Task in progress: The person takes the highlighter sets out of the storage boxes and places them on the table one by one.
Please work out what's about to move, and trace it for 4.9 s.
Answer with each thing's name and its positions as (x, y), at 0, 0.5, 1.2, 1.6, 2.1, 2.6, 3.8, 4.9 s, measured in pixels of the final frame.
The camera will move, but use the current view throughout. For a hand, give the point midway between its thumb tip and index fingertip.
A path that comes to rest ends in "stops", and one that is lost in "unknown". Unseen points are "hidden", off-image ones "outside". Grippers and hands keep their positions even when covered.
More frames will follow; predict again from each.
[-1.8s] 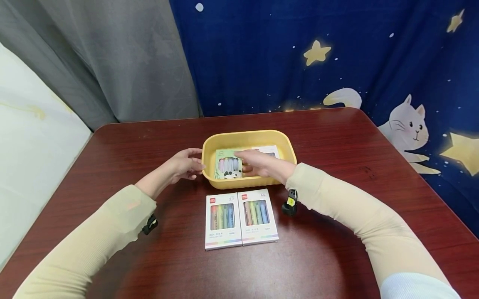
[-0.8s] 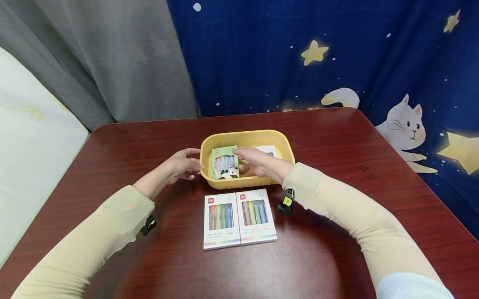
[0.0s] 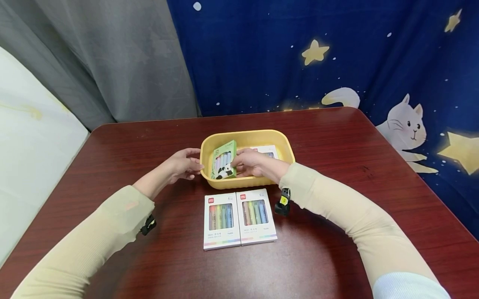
green panda highlighter box: (224, 160) (224, 161) (228, 155) (233, 148) (244, 142) (257, 143) (293, 157) (312, 178)
right hand: (226, 162) (228, 165) (234, 156) (240, 149) (253, 144) (266, 145) (299, 159) (320, 182)

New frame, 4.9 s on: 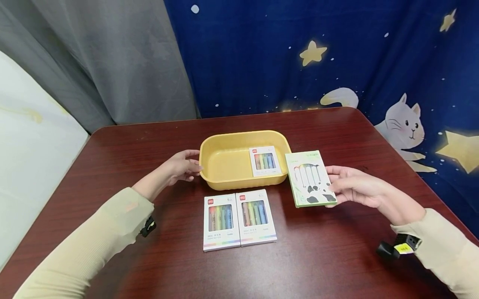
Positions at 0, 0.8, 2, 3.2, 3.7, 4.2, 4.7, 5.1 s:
green panda highlighter box: (311, 178) (312, 199) (298, 208) (291, 211) stops
right hand: (318, 182) (321, 203) (307, 211) (301, 214) (299, 214) (299, 215) (298, 214) (299, 209)

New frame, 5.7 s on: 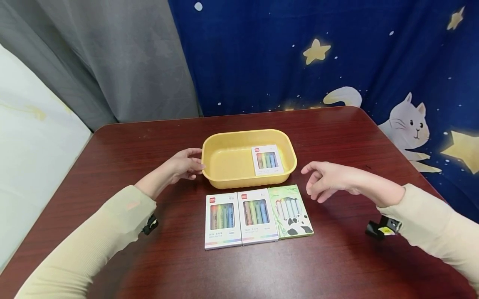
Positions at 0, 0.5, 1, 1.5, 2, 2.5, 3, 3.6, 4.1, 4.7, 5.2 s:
white highlighter box: (267, 160) (267, 160) (267, 160) (267, 160) (267, 160) (265, 160) (256, 161) (244, 163) (233, 164) (229, 164) (227, 163)
right hand: (301, 184) (290, 163) (276, 144) (265, 143) (262, 143) (259, 146) (251, 147) (240, 148) (232, 149) (226, 152) (226, 152)

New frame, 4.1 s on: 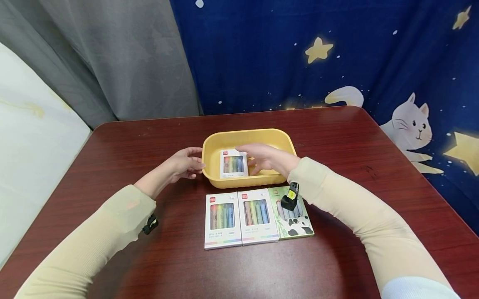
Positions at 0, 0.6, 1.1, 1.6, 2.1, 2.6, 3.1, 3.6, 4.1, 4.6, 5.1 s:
white highlighter box: (234, 164) (229, 163) (228, 162) (227, 161) (227, 160) (226, 159) (225, 158) (226, 159) (228, 155) (239, 148) (256, 143)
right hand: (232, 149) (227, 151) (226, 151) (228, 149) (228, 157) (227, 160) (226, 160) (228, 161) (233, 156) (247, 147) (264, 142)

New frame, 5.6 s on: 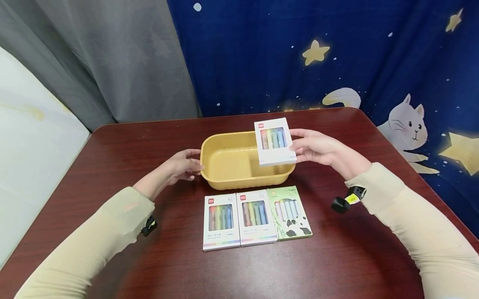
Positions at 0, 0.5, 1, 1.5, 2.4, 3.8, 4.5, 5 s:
white highlighter box: (275, 141) (294, 148) (315, 161) (322, 170) (326, 190) (322, 204) stops
right hand: (283, 141) (302, 148) (323, 159) (330, 169) (336, 190) (330, 202) (330, 204) (329, 207)

